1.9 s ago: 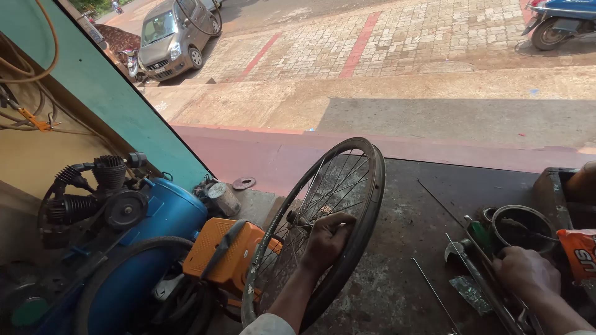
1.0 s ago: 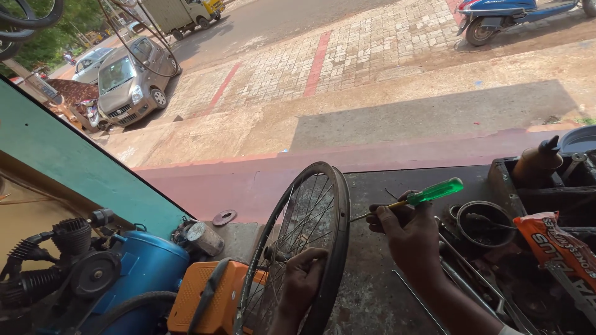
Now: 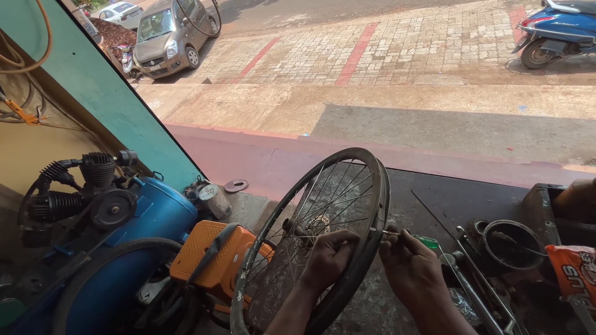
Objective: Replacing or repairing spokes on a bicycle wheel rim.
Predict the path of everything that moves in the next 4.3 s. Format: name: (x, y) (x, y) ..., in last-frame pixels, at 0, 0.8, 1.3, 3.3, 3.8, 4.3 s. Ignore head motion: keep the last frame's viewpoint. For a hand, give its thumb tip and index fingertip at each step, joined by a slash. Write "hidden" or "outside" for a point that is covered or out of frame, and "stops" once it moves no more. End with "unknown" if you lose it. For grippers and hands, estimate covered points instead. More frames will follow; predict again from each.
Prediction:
black spoked bicycle wheel: (309, 242) (318, 251) (322, 259) (331, 246) (313, 244) (338, 259)
green-handled screwdriver: (417, 241) (441, 173) (444, 275) (445, 292) stops
black rubber rim strip: (378, 219) (338, 224) (348, 268) (394, 130) (303, 119) (214, 108)
left hand: (351, 242)/(361, 240) (380, 276)/(387, 276) (392, 283)/(400, 279) (84, 200)/(74, 171) unknown
right hand: (408, 232)/(395, 230) (418, 195)/(423, 186) (439, 292)/(446, 278) (400, 305)/(405, 298) (392, 306)/(397, 307) (407, 317)/(414, 311)

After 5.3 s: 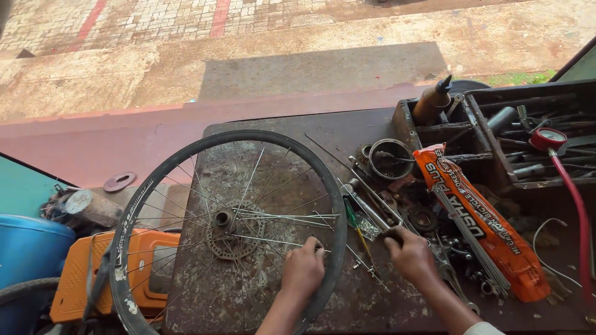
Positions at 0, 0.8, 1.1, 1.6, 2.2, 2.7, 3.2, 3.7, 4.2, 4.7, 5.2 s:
black spoked bicycle wheel: (229, 231) (242, 233) (234, 226) (216, 214) (222, 180) (225, 167) (224, 164) (226, 170) (227, 174) (228, 178) (231, 182)
loose steel spoke with nipple: (365, 267) (367, 257) (379, 262) (415, 165) (355, 159) (370, 108) (390, 66) (368, 89) (366, 99) (375, 108) (375, 113)
left hand: (321, 248)/(318, 248) (320, 241)/(321, 239) (294, 208)/(301, 206) (248, 193)/(256, 191) (219, 198)/(227, 192) (220, 184)/(226, 173) (222, 177)/(229, 170) (220, 179)/(227, 171) (224, 179)/(231, 172) (225, 182)/(233, 173) (234, 184)/(241, 174)
right hand: (382, 238)/(382, 233) (366, 250)/(364, 247) (374, 253)/(369, 242) (416, 155)/(412, 152) (350, 142)/(338, 148) (311, 128)/(325, 113) (293, 130)/(306, 109) (285, 138)/(295, 121) (281, 151)/(291, 136) (286, 155)/(297, 140) (293, 158)/(303, 145)

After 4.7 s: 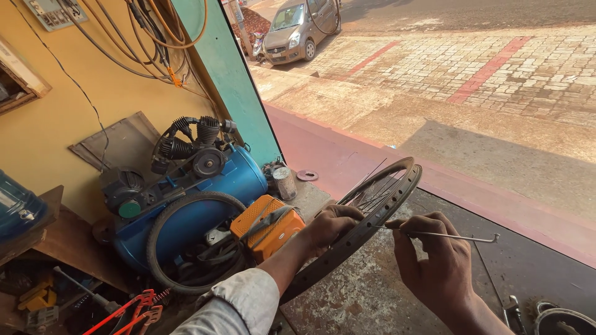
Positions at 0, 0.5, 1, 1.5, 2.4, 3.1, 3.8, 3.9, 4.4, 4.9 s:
black spoked bicycle wheel: (359, 221) (358, 225) (341, 259) (345, 256) (343, 261) (343, 258) (344, 258) (345, 258) (340, 260) (339, 263)
loose steel spoke with nipple: (440, 234) (448, 239) (532, 329) outside outside outside outside outside outside outside
left hand: (355, 223)/(365, 221) (359, 228)/(369, 226) (408, 276)/(415, 280) (424, 306)/(431, 311) (421, 319)/(429, 328) (417, 322)/(428, 328) (421, 325)/(425, 331) (420, 324)/(425, 332) (419, 322)/(421, 326) (427, 327)/(428, 329)
right hand: (395, 231)/(407, 226) (401, 238)/(414, 233) (488, 313)/(505, 311) outside outside outside outside outside outside outside

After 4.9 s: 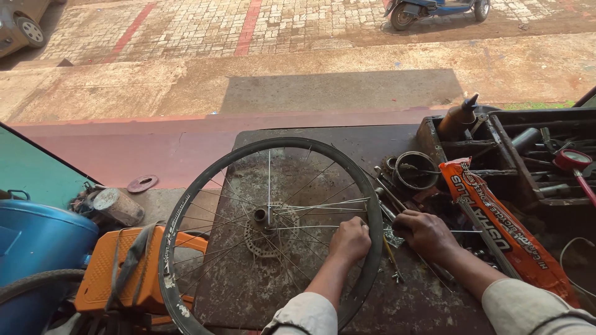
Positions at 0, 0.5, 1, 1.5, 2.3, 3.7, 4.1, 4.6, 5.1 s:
black spoked bicycle wheel: (270, 234) (263, 226) (263, 221) (266, 224) (268, 223) (264, 225) (260, 226) (258, 226) (253, 223)
loose steel spoke with nipple: (433, 229) (409, 264) (403, 262) (409, 264) (410, 266) (396, 280) (395, 299) (397, 306) (393, 311)
left hand: (366, 226)/(364, 228) (347, 238)/(343, 238) (344, 239)/(340, 238) (347, 236)/(342, 238) (347, 235)/(343, 236) (342, 249)/(339, 251) (339, 256)/(335, 262) (335, 264)/(333, 263) (334, 267)/(329, 264)
right hand: (395, 231)/(395, 223) (375, 256)/(375, 249) (372, 256)/(374, 249) (372, 256)/(373, 249) (373, 255)/(375, 247) (377, 275)/(376, 269) (371, 289)/(372, 281) (373, 299)/(378, 291) (370, 304)/(378, 300)

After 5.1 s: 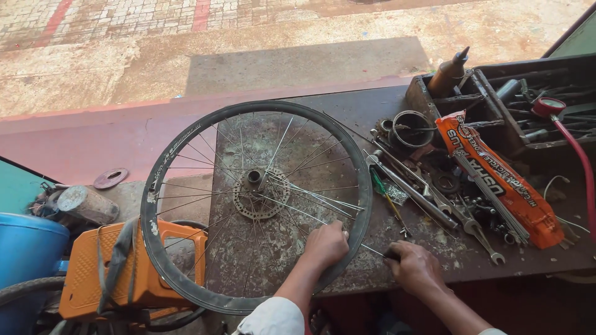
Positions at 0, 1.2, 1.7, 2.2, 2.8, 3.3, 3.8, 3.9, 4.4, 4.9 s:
black spoked bicycle wheel: (256, 200) (256, 203) (256, 203) (275, 202) (258, 200) (258, 202) (258, 199) (262, 198) (273, 190) (273, 192)
loose steel spoke with nipple: (408, 266) (405, 276) (401, 282) (398, 278) (394, 284) (405, 279) (420, 233) (421, 211) (433, 169) (441, 160)
left hand: (346, 233)/(339, 231) (346, 237)/(339, 240) (344, 238)/(339, 242) (347, 245)/(341, 245) (345, 241)/(340, 244) (345, 238)/(340, 239) (355, 209)/(350, 210) (356, 197)/(353, 200) (356, 169)/(351, 170) (357, 179)/(353, 180)
right hand: (386, 263)/(392, 258) (388, 270)/(391, 266) (390, 275)/(392, 273) (388, 282)/(391, 274) (390, 283)/(393, 265) (391, 273)/(397, 256) (399, 227)/(399, 227) (403, 208)/(403, 208) (409, 171)/(408, 167) (415, 165)/(413, 160)

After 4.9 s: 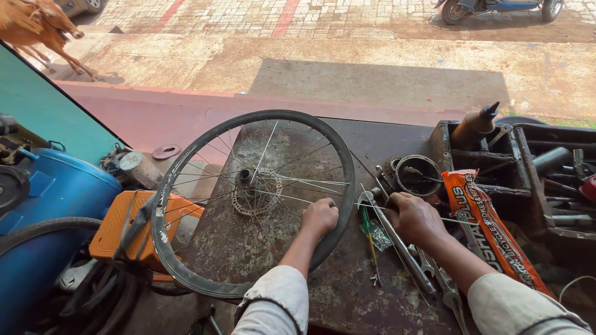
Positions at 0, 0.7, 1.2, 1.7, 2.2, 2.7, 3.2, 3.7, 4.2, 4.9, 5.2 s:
black spoked bicycle wheel: (253, 200) (261, 196) (265, 200) (255, 199) (250, 200) (253, 195) (252, 200) (262, 198) (265, 193) stops
loose steel spoke with nipple: (416, 214) (389, 267) (372, 263) (356, 200) (390, 259) (301, 175) (303, 207) (308, 211) (318, 167) (307, 219) (311, 201)
left hand: (336, 209)/(335, 209) (311, 252)/(303, 253) (283, 214)/(270, 209) (285, 226)/(287, 223) (284, 224)/(283, 217) (271, 207)/(266, 201) (267, 204)/(276, 203) (272, 210)/(275, 209) (274, 213)/(275, 214) (275, 217)/(277, 219) (267, 221)/(272, 220)
right hand: (386, 211)/(389, 206) (363, 267)/(365, 260) (368, 266)/(373, 257) (346, 206)/(343, 205) (368, 259)/(372, 247) (291, 172)/(299, 170) (290, 210)/(297, 212) (282, 212)/(289, 220) (298, 181)/(304, 180) (292, 229)/(295, 225) (290, 204)/(294, 201)

